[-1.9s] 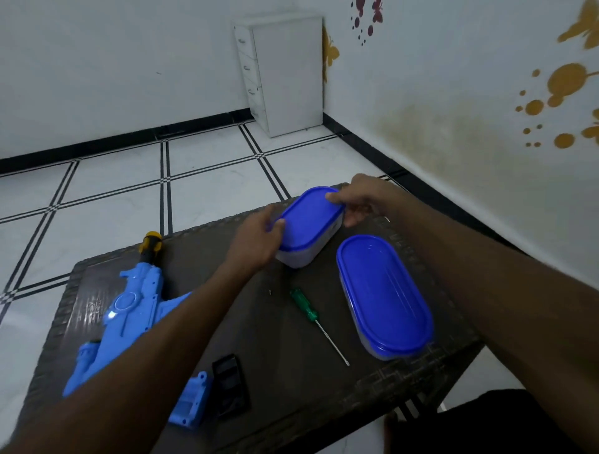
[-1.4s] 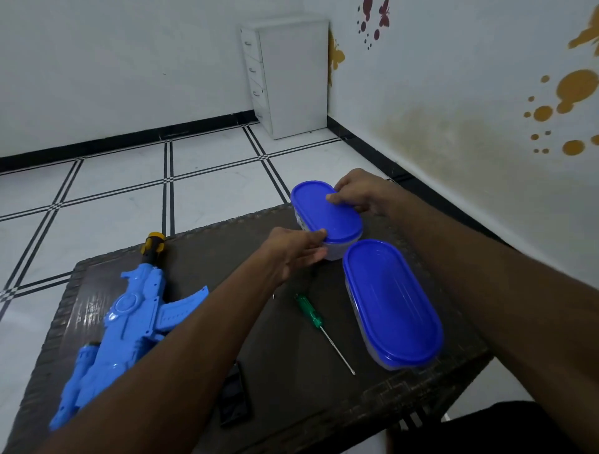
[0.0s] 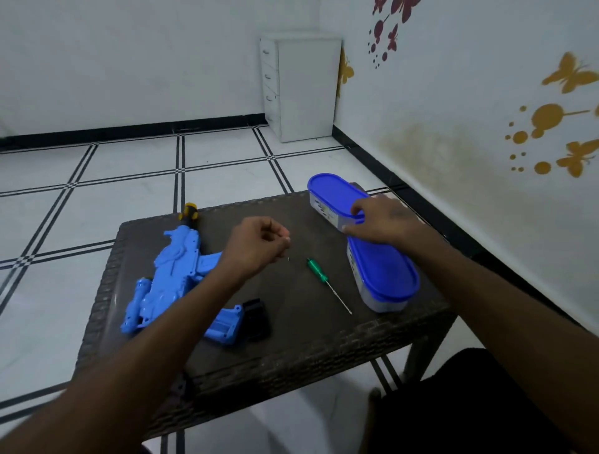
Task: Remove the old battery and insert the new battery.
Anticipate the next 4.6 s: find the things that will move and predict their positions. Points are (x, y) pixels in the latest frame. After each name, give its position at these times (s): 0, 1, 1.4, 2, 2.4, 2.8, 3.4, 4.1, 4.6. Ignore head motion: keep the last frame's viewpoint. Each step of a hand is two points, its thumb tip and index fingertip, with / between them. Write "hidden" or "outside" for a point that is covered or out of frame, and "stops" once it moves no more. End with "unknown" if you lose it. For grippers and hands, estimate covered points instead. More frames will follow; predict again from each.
clear plastic container: (380, 279) (389, 263) (380, 275) (381, 270) (383, 268) (383, 263) (378, 264) stops
blue oval lid: (383, 264) (388, 248) (387, 250) (384, 249) (386, 244) (385, 236) (341, 239) (325, 243) (325, 243)
gold and black AA battery: hidden hidden hidden hidden hidden hidden (387, 269) (376, 261) (369, 255)
left hand: (286, 239)/(288, 239) (385, 276)/(360, 231) (406, 275)/(359, 249) (410, 276)/(364, 260) (412, 274)/(362, 258) (408, 264)/(362, 257) (340, 234)/(342, 264) (306, 238)/(314, 252) (317, 256)/(319, 260)
right hand: (342, 227)/(354, 212) (406, 246)/(425, 238) (397, 234)/(413, 239) (380, 231)/(401, 222) (387, 223)/(406, 225) (407, 189)/(406, 224) (381, 244)/(378, 240) (370, 260)/(366, 251) (374, 254)/(374, 251)

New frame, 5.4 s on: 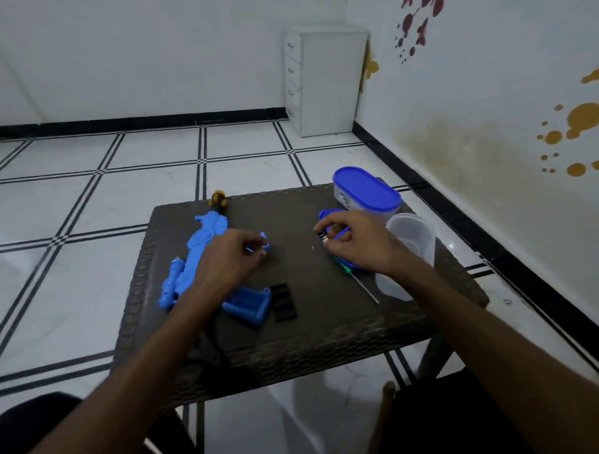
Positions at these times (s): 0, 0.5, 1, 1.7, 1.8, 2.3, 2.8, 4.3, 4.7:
gold and black AA battery: (324, 237) (256, 280) (249, 297) stops
gold and black AA battery: (389, 251) (389, 251) (389, 251) (389, 251) (389, 251) (389, 251) (389, 251) (328, 240) (269, 280)
left hand: (263, 252)/(267, 243) (228, 296)/(228, 272) (228, 298)/(229, 270) (229, 297)/(230, 271) (229, 297)/(230, 271) (227, 286)/(229, 260) (354, 273)/(354, 253) (261, 260)/(268, 250) (228, 301)/(225, 273)
right hand: (328, 242)/(317, 230) (263, 284)/(244, 271) (254, 297)/(248, 292) (261, 306)/(258, 289) (261, 304)/(256, 291) (297, 271)/(294, 262) (398, 254)/(396, 242) (328, 252)/(324, 232) (275, 289)/(260, 274)

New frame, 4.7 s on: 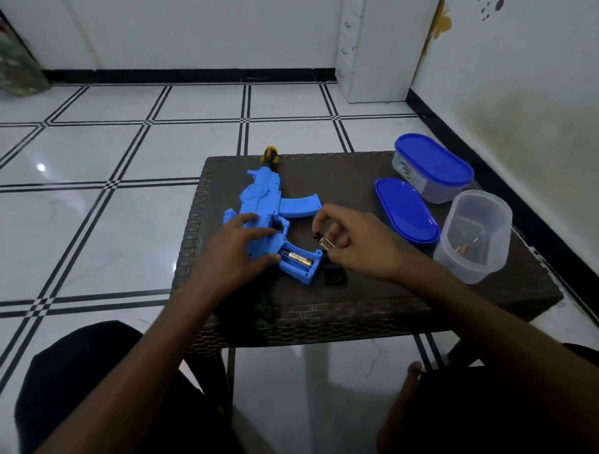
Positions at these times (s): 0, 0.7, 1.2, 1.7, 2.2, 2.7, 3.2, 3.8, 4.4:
gold and black AA battery: (324, 242) (313, 247) (310, 237) (293, 255) (293, 260) hidden hidden hidden hidden
gold and black AA battery: (461, 250) (461, 250) (461, 250) (461, 250) (461, 250) (461, 250) hidden hidden (410, 214)
left hand: (279, 258)/(276, 230) (281, 259)/(276, 230) (281, 259)/(277, 230) (275, 261)/(276, 229) (274, 261)/(275, 229) (277, 261)/(276, 228) (291, 248)/(284, 223) (457, 268)/(471, 248) (337, 239)/(342, 227)
right hand: (330, 252)/(317, 234) (307, 253)/(297, 247) (297, 247)/(289, 234) (292, 259)/(285, 251) (304, 252)/(290, 256) (278, 253)/(284, 233) (403, 225)/(404, 218) (453, 254)/(456, 250) (416, 220)/(398, 203)

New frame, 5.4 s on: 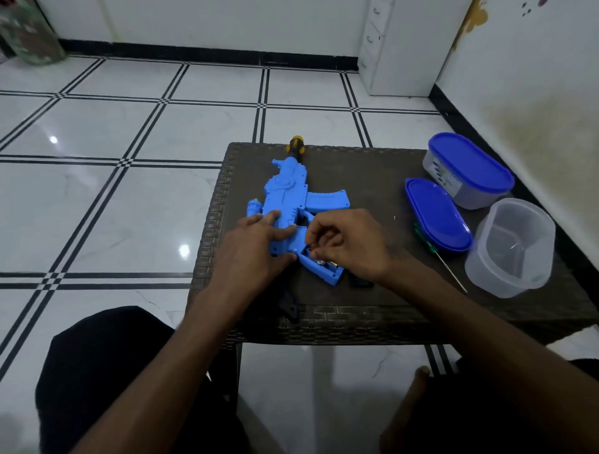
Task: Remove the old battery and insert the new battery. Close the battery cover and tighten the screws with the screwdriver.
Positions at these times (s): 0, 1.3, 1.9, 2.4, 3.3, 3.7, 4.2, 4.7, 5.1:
black battery cover: (360, 281) (360, 281) (366, 271) (383, 261) (338, 264) (342, 267) (328, 260) stops
left hand: (297, 253)/(295, 221) (296, 252)/(294, 220) (307, 260)/(302, 224) stops
right hand: (314, 255)/(310, 245) (374, 242)/(359, 236) (351, 286)/(361, 255) (387, 263)/(379, 242) (348, 283)/(344, 267) (356, 285)/(349, 265) (340, 273)/(330, 258) (353, 270)/(331, 258) (349, 267)/(334, 253)

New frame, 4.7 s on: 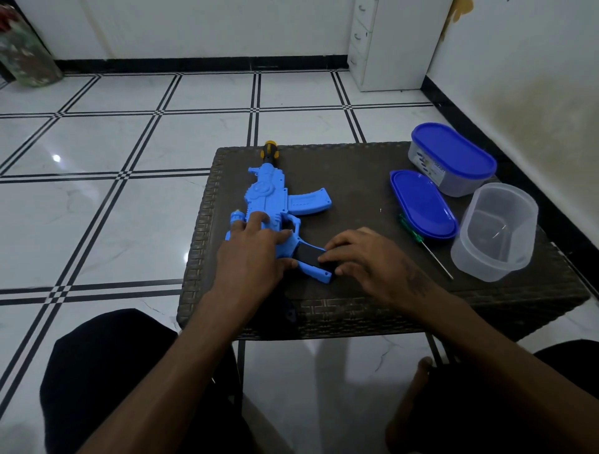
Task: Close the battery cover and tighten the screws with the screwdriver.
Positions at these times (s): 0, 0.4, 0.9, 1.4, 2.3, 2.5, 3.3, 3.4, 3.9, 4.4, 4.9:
clear plastic container: (495, 231) (495, 231) (495, 231) (495, 231) (495, 231) (495, 231) (495, 231) (495, 231) (499, 242) (493, 243) (491, 243)
blue oval lid: (423, 204) (423, 204) (423, 204) (423, 204) (434, 196) (449, 170) (536, 209) (532, 217) (527, 219) (517, 223) (509, 223)
left hand: (297, 258)/(290, 222) (297, 259)/(290, 225) (297, 258)/(290, 224) (300, 259)/(289, 223) (348, 227)/(343, 212) (368, 215)/(364, 206) (469, 215)/(470, 216) (468, 218)/(470, 221) (477, 216)/(474, 216) (475, 219)/(473, 217) (477, 222)/(471, 221)
right hand: (337, 264)/(316, 252) (333, 261)/(319, 248) (336, 266)/(325, 253) (404, 217)/(398, 204) (399, 202)/(423, 176) (416, 172)/(433, 154) (536, 215)/(530, 202) (534, 217)/(537, 198) (532, 213)/(534, 176) (508, 207)/(517, 185) (506, 209)/(515, 185)

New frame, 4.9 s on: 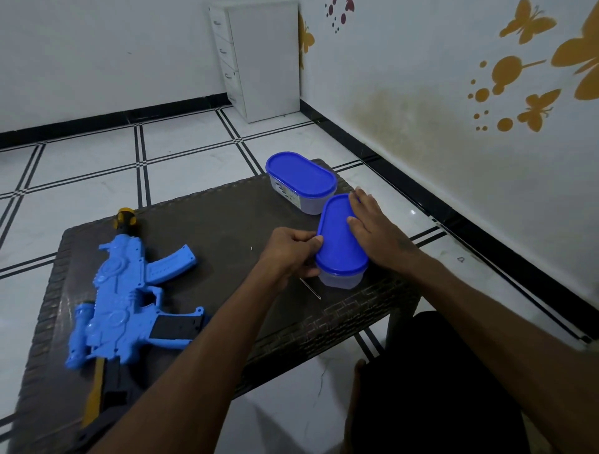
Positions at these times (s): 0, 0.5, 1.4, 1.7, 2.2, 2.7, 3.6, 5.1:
clear plastic container: (342, 253) (343, 253) (344, 253) (343, 253) (343, 254) (349, 242) stops
left hand: (322, 239)/(323, 237) (334, 256)/(320, 247) (327, 231)/(334, 227) (321, 234)/(326, 221) (307, 233)/(303, 222) (164, 301)/(170, 289) (173, 334)/(167, 293) (177, 327)/(172, 288)
right hand: (348, 218)/(352, 193) (342, 252)/(360, 212) (347, 221)/(362, 182) (351, 215)/(352, 203) (345, 213)/(345, 188) (257, 244)/(255, 244) (244, 243)/(239, 244) (223, 266)/(225, 264)

